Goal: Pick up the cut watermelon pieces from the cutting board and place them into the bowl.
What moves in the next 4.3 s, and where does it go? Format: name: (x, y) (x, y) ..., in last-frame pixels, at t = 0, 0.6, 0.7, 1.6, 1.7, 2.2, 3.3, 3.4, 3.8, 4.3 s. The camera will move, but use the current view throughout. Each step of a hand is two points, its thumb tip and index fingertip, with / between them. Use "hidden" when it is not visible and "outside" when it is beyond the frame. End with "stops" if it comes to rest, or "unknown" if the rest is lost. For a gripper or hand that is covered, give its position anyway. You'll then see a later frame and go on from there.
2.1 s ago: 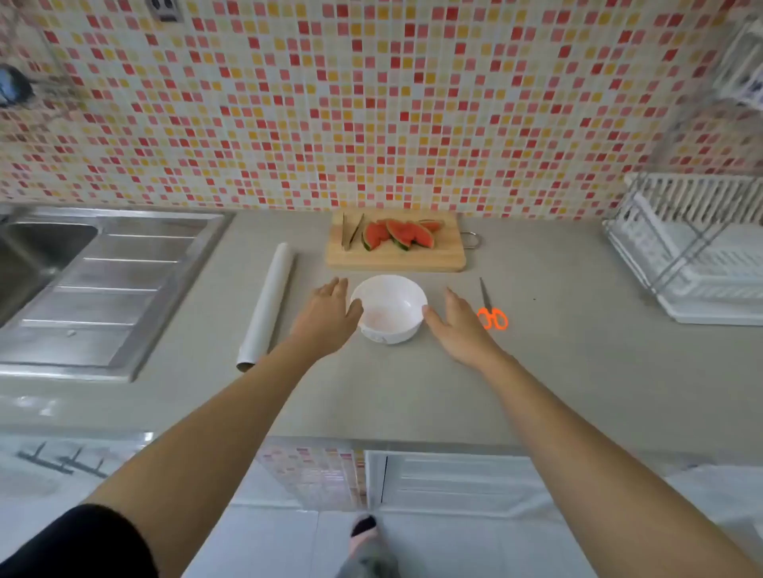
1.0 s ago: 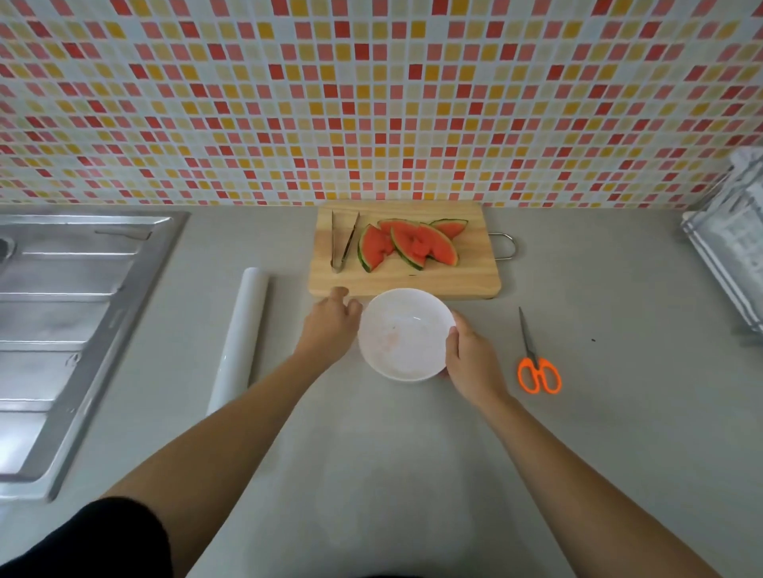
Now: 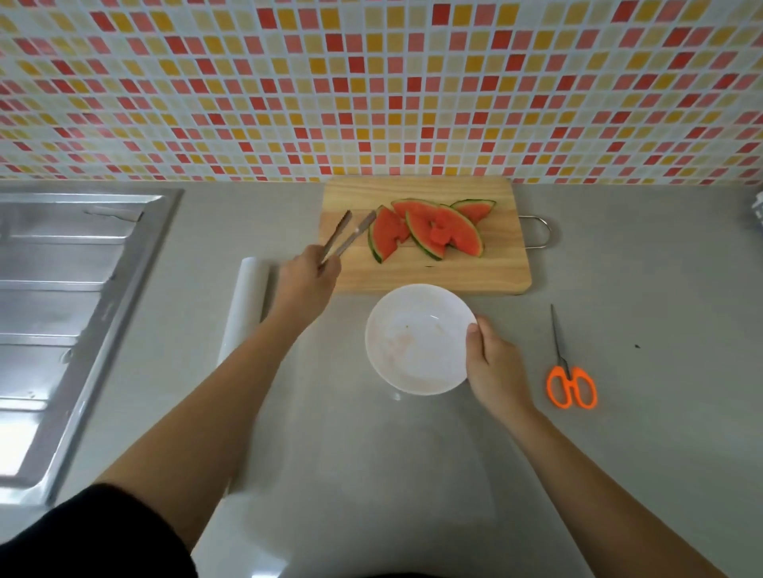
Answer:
metal tongs: (342, 240) (352, 262) (354, 258) (343, 240) (340, 242) (329, 258) (342, 244) (343, 244) (358, 305) (404, 319)
notched watermelon slice: (385, 234) (385, 234) (385, 234) (369, 216) (366, 218) (359, 238) (368, 234) (370, 233) (403, 302) (414, 343)
left hand: (333, 259)/(326, 261) (346, 274)/(334, 277) (346, 272)/(336, 273) (326, 258)/(316, 236) (322, 259)/(311, 238) (315, 277)/(303, 256) (328, 258)/(319, 238) (328, 256)/(320, 235) (340, 331)/(338, 302) (394, 314)/(382, 320)
right hand: (473, 327)/(461, 329) (475, 328)/(460, 328) (474, 329)/(460, 327) (473, 326)/(460, 332) (473, 327)/(460, 334) (471, 327)/(464, 338) (471, 325)/(463, 339) (472, 325)/(462, 339) (477, 324)/(459, 341) (477, 322)/(468, 353)

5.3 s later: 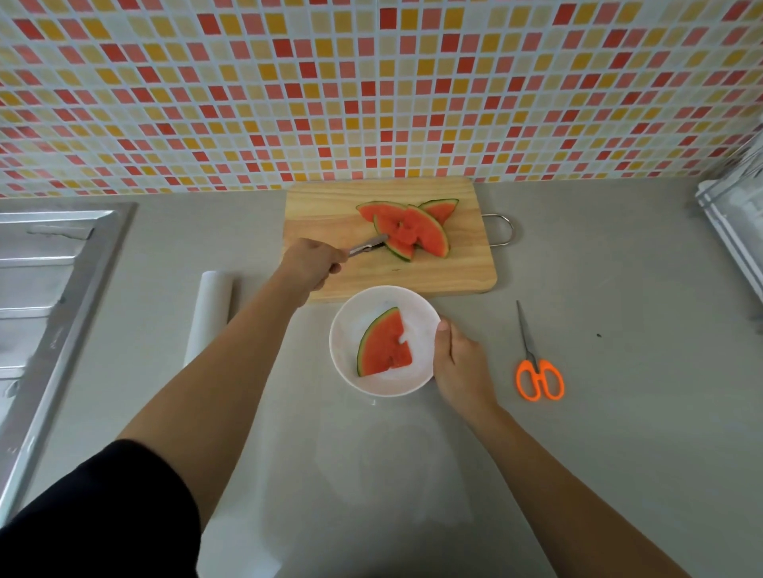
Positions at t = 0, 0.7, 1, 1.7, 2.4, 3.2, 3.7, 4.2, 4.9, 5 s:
metal tongs: (359, 249) (328, 263) (343, 326) (358, 268) (371, 242) (407, 237) (346, 266) (350, 313) (365, 221) (376, 225)
watermelon slice: (395, 240) (378, 250) (385, 339) (411, 355) stops
large watermelon slice: (427, 230) (427, 230) (427, 230) (427, 230) (427, 230) (440, 231) (393, 261) (371, 345) stops
left hand: (345, 254)/(343, 262) (300, 278)/(309, 284) (316, 320)/(315, 330) (345, 259)/(337, 268) (356, 244)/(360, 257) (393, 242)/(387, 249) (318, 277)/(326, 284) (338, 296)/(329, 300) (351, 232)/(359, 208) (356, 233)/(367, 209)

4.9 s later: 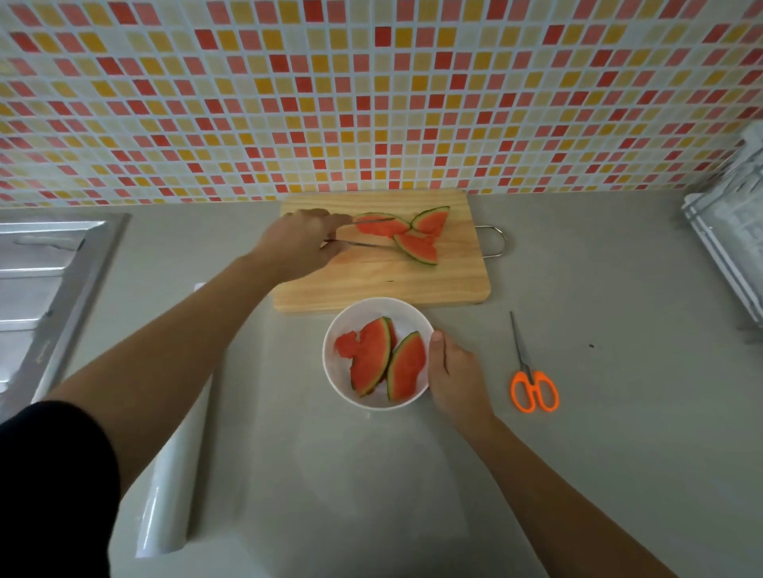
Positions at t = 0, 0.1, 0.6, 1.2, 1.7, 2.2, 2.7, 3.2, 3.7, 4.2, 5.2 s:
metal tongs: (359, 234) (370, 237) (380, 240) (337, 253) (329, 338) (313, 276) (338, 231) (354, 244) (349, 243) (321, 244) (333, 254)
watermelon slice: (417, 248) (417, 248) (417, 248) (389, 249) (387, 335) (378, 339) stops
long watermelon slice: (381, 225) (381, 225) (381, 225) (381, 225) (381, 225) (381, 225) (381, 225) (382, 231) (382, 231) (365, 224) (376, 379)
left hand: (345, 244)/(352, 221) (349, 245)/(360, 221) (357, 239)/(372, 226) (317, 262)/(324, 246) (303, 352)/(318, 329) (296, 283)/(299, 261) (322, 236)/(323, 230) (341, 254)/(336, 240) (336, 258)/(334, 238) (305, 271)/(301, 245) (325, 264)/(325, 244)

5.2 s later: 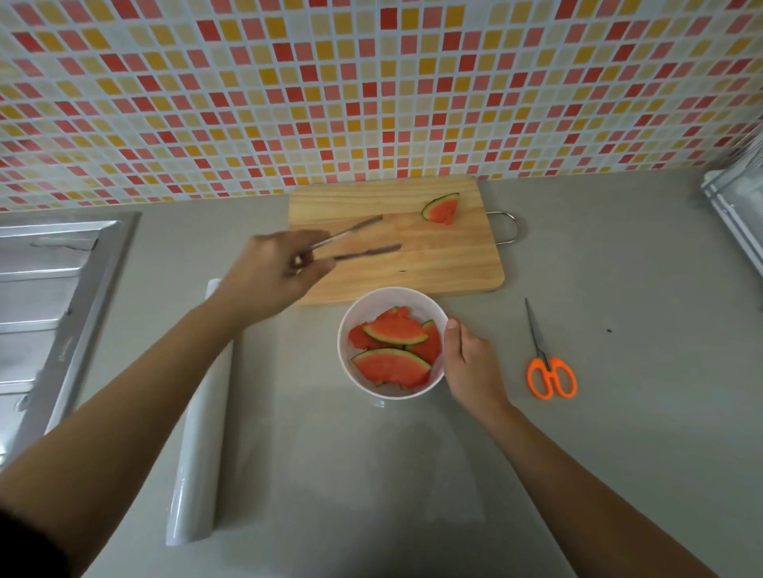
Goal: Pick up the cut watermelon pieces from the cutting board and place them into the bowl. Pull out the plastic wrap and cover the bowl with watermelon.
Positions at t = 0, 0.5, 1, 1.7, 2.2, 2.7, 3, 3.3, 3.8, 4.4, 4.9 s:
white bowl: (393, 343) (397, 338) (398, 338) (396, 340) (395, 345) (395, 348) (394, 347) (392, 344) (393, 340) (400, 394) (397, 430)
metal tongs: (346, 245) (428, 212) (427, 214) (419, 226) (373, 255) (349, 364) (323, 319) (316, 239) (323, 228) (313, 254) (313, 254)
small watermelon wedge: (441, 209) (441, 209) (442, 214) (449, 220) (424, 240) (401, 335) (410, 349) stops
left hand: (339, 255)/(337, 235) (418, 219)/(410, 213) (398, 224)/(411, 204) (400, 242)/(404, 224) (341, 271)/(344, 253) (322, 368)/(332, 342) (308, 318)/(305, 294) (317, 249)/(307, 252) (341, 240)/(305, 236) (342, 337)/(358, 373) (295, 341)/(312, 376)
right hand: (452, 322)/(444, 350) (451, 323)/(440, 345) (451, 322)/(441, 346) (450, 323)/(440, 346) (449, 321)/(444, 349) (452, 319)/(448, 351) (452, 320)/(449, 352) (453, 322)/(448, 351) (452, 322)/(443, 346) (458, 349)/(452, 381) (456, 358)/(459, 336)

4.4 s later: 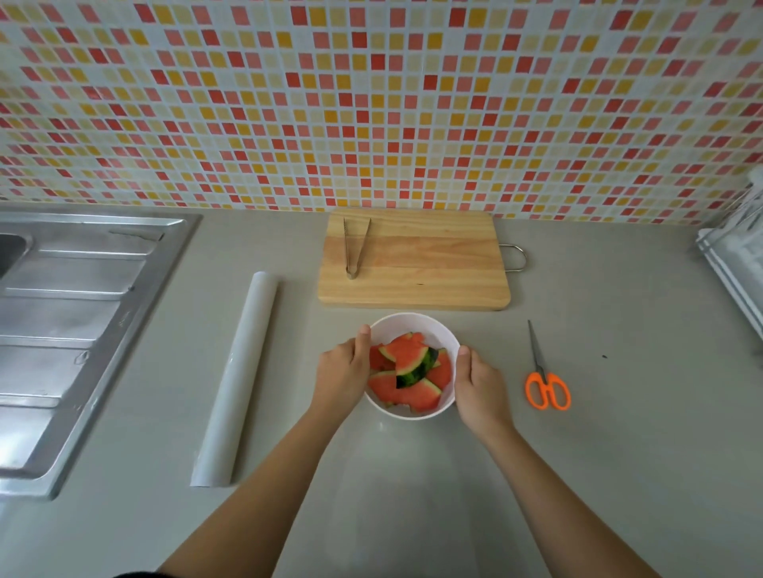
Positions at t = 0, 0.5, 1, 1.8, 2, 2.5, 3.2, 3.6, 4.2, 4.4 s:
white bowl: (411, 366) (409, 388) stops
roll of plastic wrap: (238, 373) (238, 373) (251, 354) (310, 270) (333, 246) (346, 254) (356, 232) (368, 245) (387, 280) (390, 281)
left hand: (364, 325)/(373, 362) (327, 320)/(335, 355) (239, 353)/(223, 345) (310, 289)/(285, 277) (330, 272)/(317, 255) (337, 252)/(347, 259) (353, 248)/(363, 238) (365, 259)/(374, 249) (386, 294)/(396, 282) (390, 296)/(399, 282)
right hand: (464, 350)/(455, 376) (461, 352)/(465, 339) (319, 456)/(319, 412) (318, 378)/(332, 347) (325, 386)/(335, 356) (349, 387)/(396, 336) (413, 357)/(411, 367) (415, 390)/(411, 379) (405, 324)/(402, 330) (416, 317)/(411, 323)

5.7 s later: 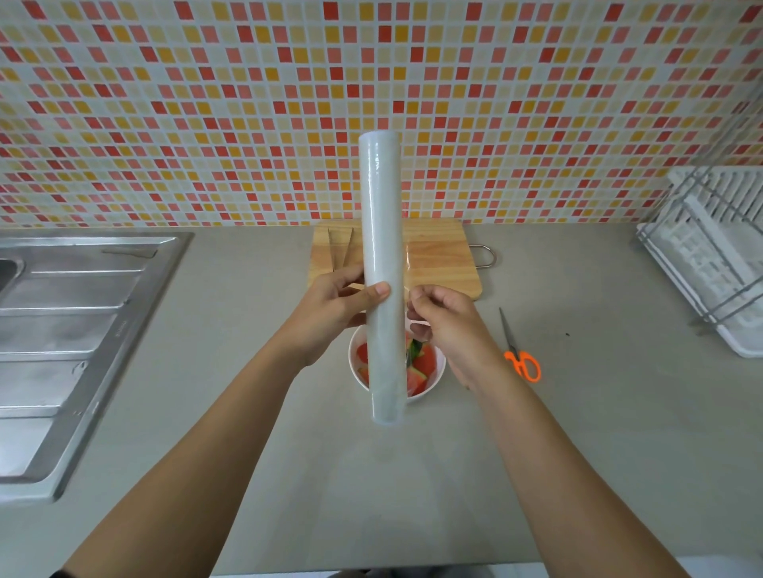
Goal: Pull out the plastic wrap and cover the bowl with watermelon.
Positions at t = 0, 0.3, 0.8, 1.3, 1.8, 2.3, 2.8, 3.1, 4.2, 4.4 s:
roll of plastic wrap: (384, 279) (382, 273) (373, 264) (369, 273) (369, 291) (374, 301) (367, 314) (359, 296) (373, 331) (379, 338)
left hand: (386, 283)/(396, 271) (385, 276)/(392, 267) (377, 271)/(381, 254) (373, 279)/(376, 260) (373, 297)/(378, 278) (378, 308)/(386, 284) (375, 310)/(375, 289) (368, 296)/(358, 267) (392, 304)/(366, 321) (403, 305)/(375, 323)
right hand: (409, 289)/(399, 298) (416, 287)/(413, 293) (397, 306)/(394, 294) (393, 258)/(391, 258) (402, 226)/(400, 228) (400, 201)/(395, 210) (412, 200)/(415, 200) (409, 257)/(384, 268) (458, 305)/(445, 318) (462, 317)/(450, 327)

